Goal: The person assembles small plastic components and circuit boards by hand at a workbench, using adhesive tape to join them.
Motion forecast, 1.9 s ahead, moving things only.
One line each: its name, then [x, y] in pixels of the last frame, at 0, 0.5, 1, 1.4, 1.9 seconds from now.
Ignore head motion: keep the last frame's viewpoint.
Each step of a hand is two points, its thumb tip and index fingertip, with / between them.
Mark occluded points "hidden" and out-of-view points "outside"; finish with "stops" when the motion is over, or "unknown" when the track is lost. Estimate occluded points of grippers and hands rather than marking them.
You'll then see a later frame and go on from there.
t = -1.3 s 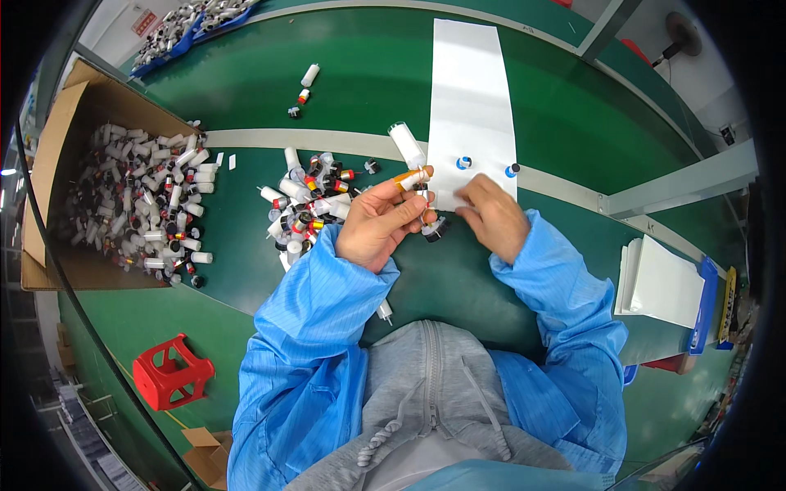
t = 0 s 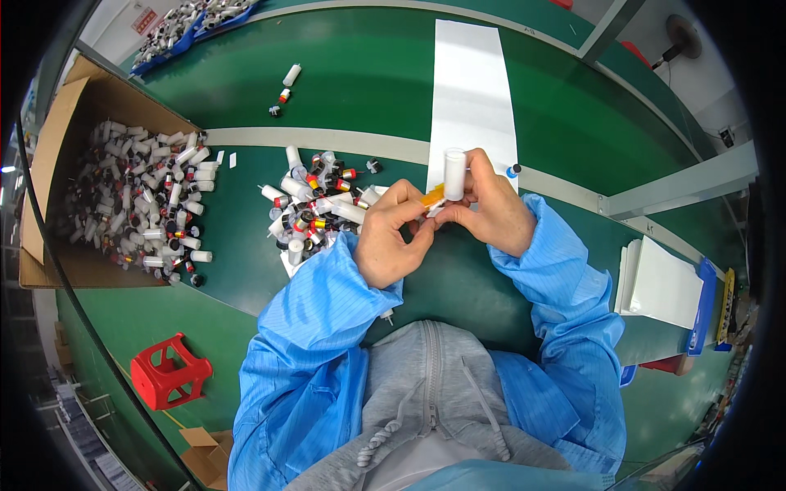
white cylinder assembly with wired red part and black cap: [452, 184] [450, 213] [323, 98] stops
white cylinder assembly with wired red part and black cap: hidden hidden [405, 207] [415, 185] [442, 188]
small white piece wrapped in yellow tape: [432, 198] [434, 201] [329, 158] [352, 158] [403, 187]
left hand: [431, 221]/[438, 213] [445, 234]/[453, 201] [358, 176]/[330, 144] [367, 178]/[360, 143] [424, 212]/[409, 182]
right hand: [442, 206]/[454, 166] [452, 247]/[436, 193] [401, 206]/[400, 171] [405, 215]/[402, 191] [441, 198]/[436, 176]

